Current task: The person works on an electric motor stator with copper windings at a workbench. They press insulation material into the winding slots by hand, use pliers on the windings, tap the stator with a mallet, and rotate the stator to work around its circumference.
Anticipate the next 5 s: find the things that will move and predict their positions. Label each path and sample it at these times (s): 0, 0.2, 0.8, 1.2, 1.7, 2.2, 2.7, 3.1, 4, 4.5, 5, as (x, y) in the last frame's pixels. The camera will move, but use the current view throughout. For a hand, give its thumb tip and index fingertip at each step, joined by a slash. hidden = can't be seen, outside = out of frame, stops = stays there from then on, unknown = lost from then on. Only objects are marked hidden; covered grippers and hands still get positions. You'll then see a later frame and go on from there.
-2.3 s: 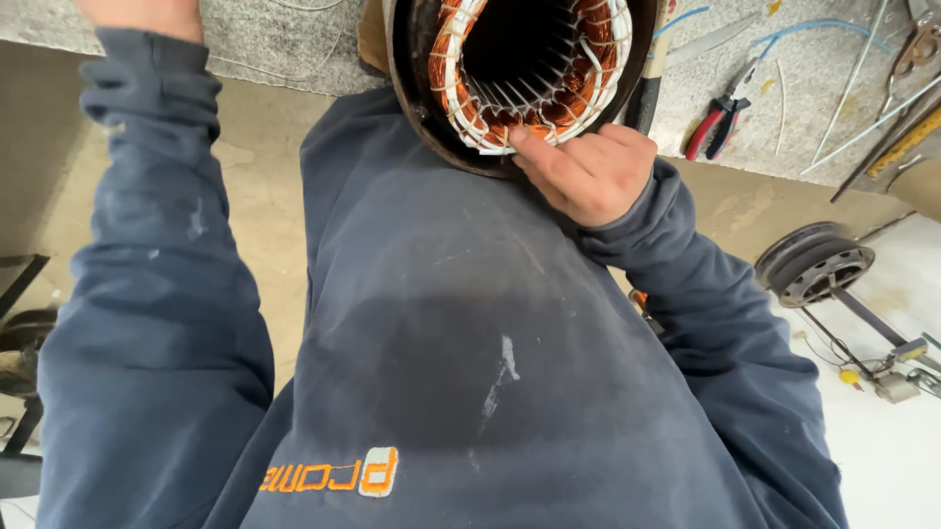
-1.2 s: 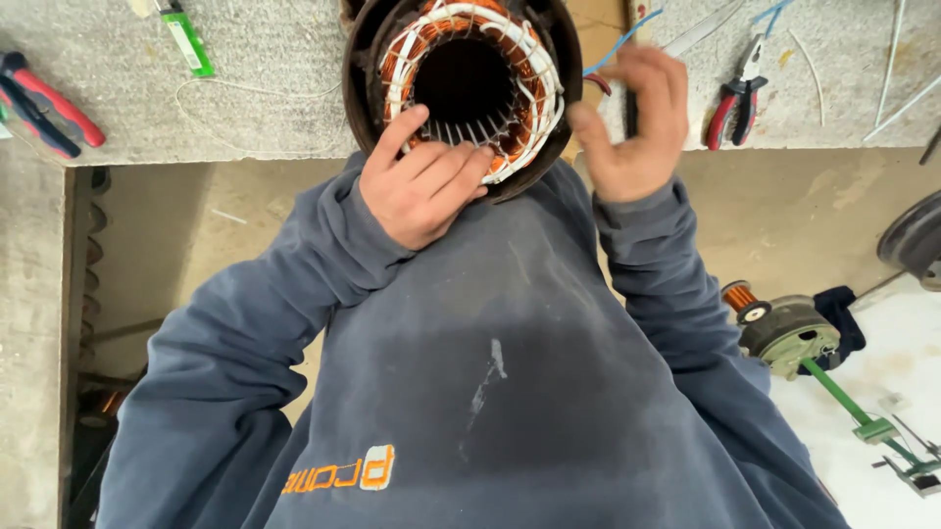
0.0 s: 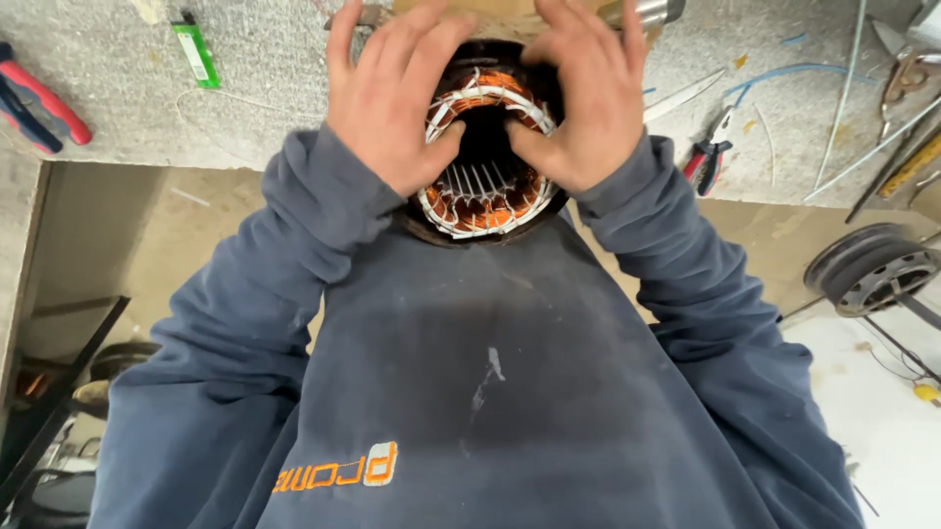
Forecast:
motor stator with copper windings: (484, 135) (491, 139) (493, 136) (502, 132) (501, 148) (513, 127) (555, 112) (559, 113) (527, 141) (467, 186) (452, 194)
soft-faced mallet with black grip: (654, 15) (654, 15) (654, 15) (656, 113) (657, 91) (677, 92) (677, 92) (677, 92) (677, 92) (621, 118) (561, 372)
left hand: (454, 132)/(466, 38) (465, 130)/(474, 64) (458, 168)/(479, 90) (430, 116)/(436, 64) (496, 142)/(498, 94) (497, 79)/(495, 44) (513, 112)/(507, 44) (496, 151)/(490, 112) (338, 113)/(334, 47) (418, 174)/(375, 100) (406, 209)/(368, 108)
right hand: (521, 126)/(537, 44) (524, 129)/(515, 65) (575, 148)/(579, 99) (657, 115)/(681, 90) (652, 88)/(677, 63) (667, 102)/(680, 83) (688, 71)/(687, 56) (667, 61)/(671, 54) (722, 123)/(720, 119) (618, 110)/(640, 105) (597, 302)/(606, 269)

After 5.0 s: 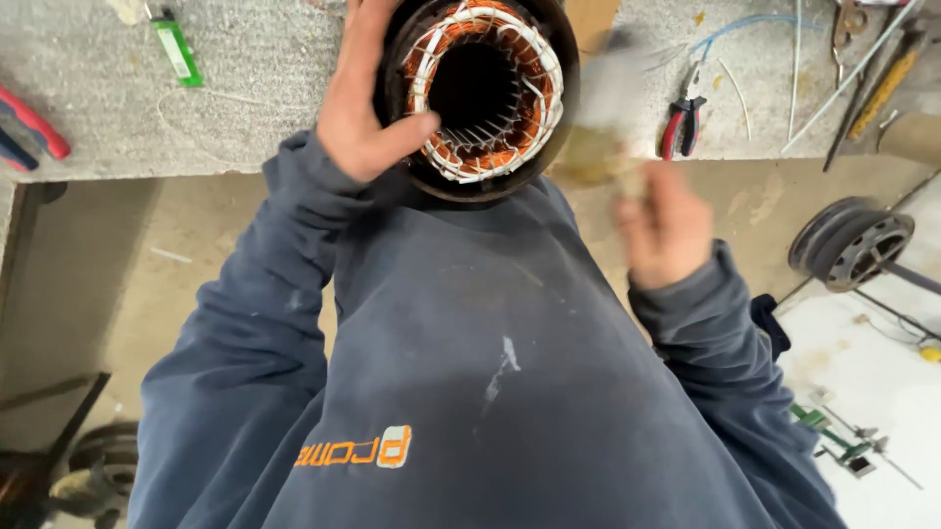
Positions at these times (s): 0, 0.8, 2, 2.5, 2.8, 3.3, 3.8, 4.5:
motor stator with copper windings: (476, 91) (489, 84) (496, 66) (531, 58) (532, 57) (527, 51) (521, 54) (505, 63)
soft-faced mallet with black grip: (629, 176) (571, 159) (619, 142) (682, 62) (634, 15) (612, 95) (553, 9) (700, 44)
left hand: (431, 116)/(394, 1) (397, 102)/(400, 26) (449, 139)/(384, 43) (522, 179)/(419, 41) (530, 176)/(444, 32) (523, 170)/(441, 30) (522, 174)/(442, 36) (479, 164)/(378, 30)
right hand: (626, 195)/(628, 163) (565, 207)/(575, 183) (634, 169)/(631, 124) (718, 13)/outside outside (673, 26)/outside outside (695, 125)/(699, 75)

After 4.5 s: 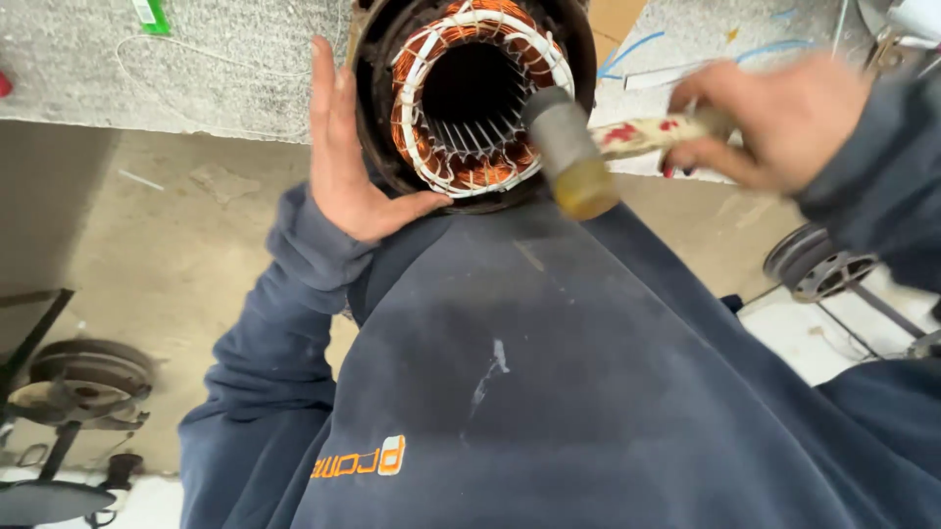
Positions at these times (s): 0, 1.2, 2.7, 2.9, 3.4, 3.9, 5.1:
motor stator with copper windings: (473, 96) (492, 105) (545, 127) (551, 133) (533, 124) (465, 86) (474, 145)
soft-faced mallet with black grip: (654, 135) (627, 100) (648, 219) (654, 211) (568, 223) (590, 224) (582, 238)
left hand: (447, 190)/(332, 60) (457, 193)/(438, 79) (468, 203)/(512, 123) (481, 208)/(509, 122) (470, 207)/(489, 115) (392, 4)/outside (404, 201)/(395, 77)
right hand: (671, 170)/(682, 116) (645, 175)/(615, 101) (643, 269)/(680, 212) (631, 268)/(689, 207) (568, 278)/(586, 213) (561, 274)/(613, 200) (541, 273)/(587, 216)

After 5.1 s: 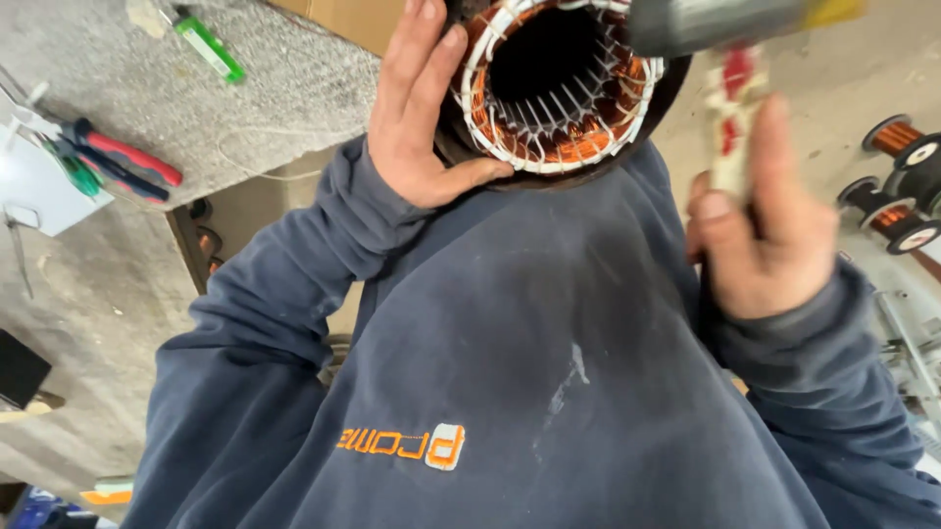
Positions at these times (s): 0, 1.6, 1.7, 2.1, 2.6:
motor stator with copper windings: (559, 73) hidden (472, 80) outside outside
soft-faced mallet with black grip: (731, 132) (664, 123) (674, 120) (806, 53) outside
right hand: (683, 195)/(730, 100) (632, 151)/(651, 113) (646, 146)/(661, 107) (769, 101)/(801, 39) outside

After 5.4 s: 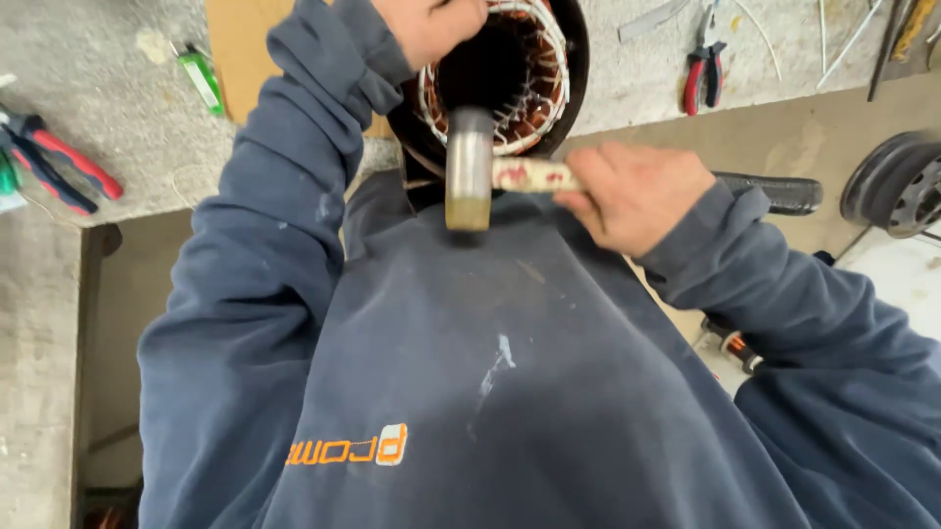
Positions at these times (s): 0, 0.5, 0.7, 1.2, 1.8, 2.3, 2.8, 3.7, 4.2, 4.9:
motor stator with copper windings: (488, 71) (457, 88) (473, 92) (483, 87) (475, 82) (498, 82) (483, 97) (454, 92) stops
soft-faced mallet with black grip: (547, 178) (580, 176) (575, 119) (555, 130) (627, 117) (561, 130) (573, 118) stops
left hand: (478, 22)/(462, 15) (457, 53)/(503, 16) (468, 66)/(486, 28) (474, 71)/(480, 37) (468, 96)/(491, 55) (478, 102)/(498, 72) (488, 114)/(496, 73) (489, 106)/(481, 66) (486, 104)/(484, 58) (486, 99)/(482, 63)
right hand: (565, 187)/(586, 164) (586, 189)/(579, 172) (592, 134)/(575, 123) (585, 134)/(573, 140) (642, 118)/(624, 108) (593, 89)/(596, 90) (670, 2)/outside (570, 58)/(558, 94) (586, 57)/(579, 90) (535, 73)/(547, 89)

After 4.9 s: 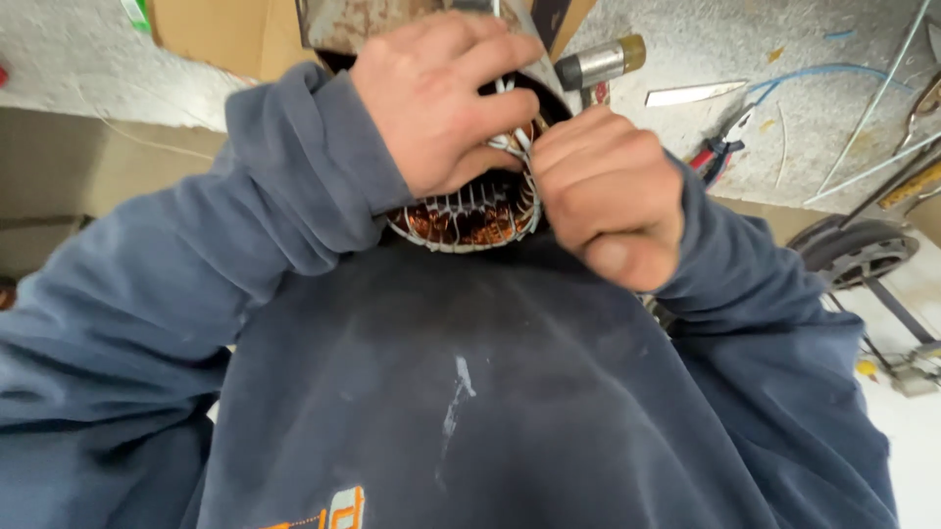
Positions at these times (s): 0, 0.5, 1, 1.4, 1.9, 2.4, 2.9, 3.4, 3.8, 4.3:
motor stator with copper windings: (453, 132) (464, 131) (510, 126) (530, 172) (531, 150) (516, 143) (504, 136) (471, 169) (478, 176) (478, 179)
small wooden stick tool: (540, 125) (562, 144) (625, 165) (637, 189) (627, 201) (617, 212) hidden hidden hidden hidden
left hand: (498, 157)/(507, 113) (496, 164)/(523, 124) (508, 155)/(549, 129) (521, 180)/(553, 125) (521, 203)/(559, 134) (509, 163)/(554, 143) (495, 159)/(541, 143) (468, 167)/(529, 135) (478, 184)/(515, 168) (468, 210)/(543, 164)
right hand: (587, 248)/(592, 237) (575, 277)/(572, 265) (581, 297)/(570, 282) (741, 161)/(647, 172) (725, 281)/(655, 263) (544, 321)/(542, 299) (532, 315)/(527, 299) (592, 281)/(550, 265) (575, 288)/(546, 279) (619, 280)/(586, 277)

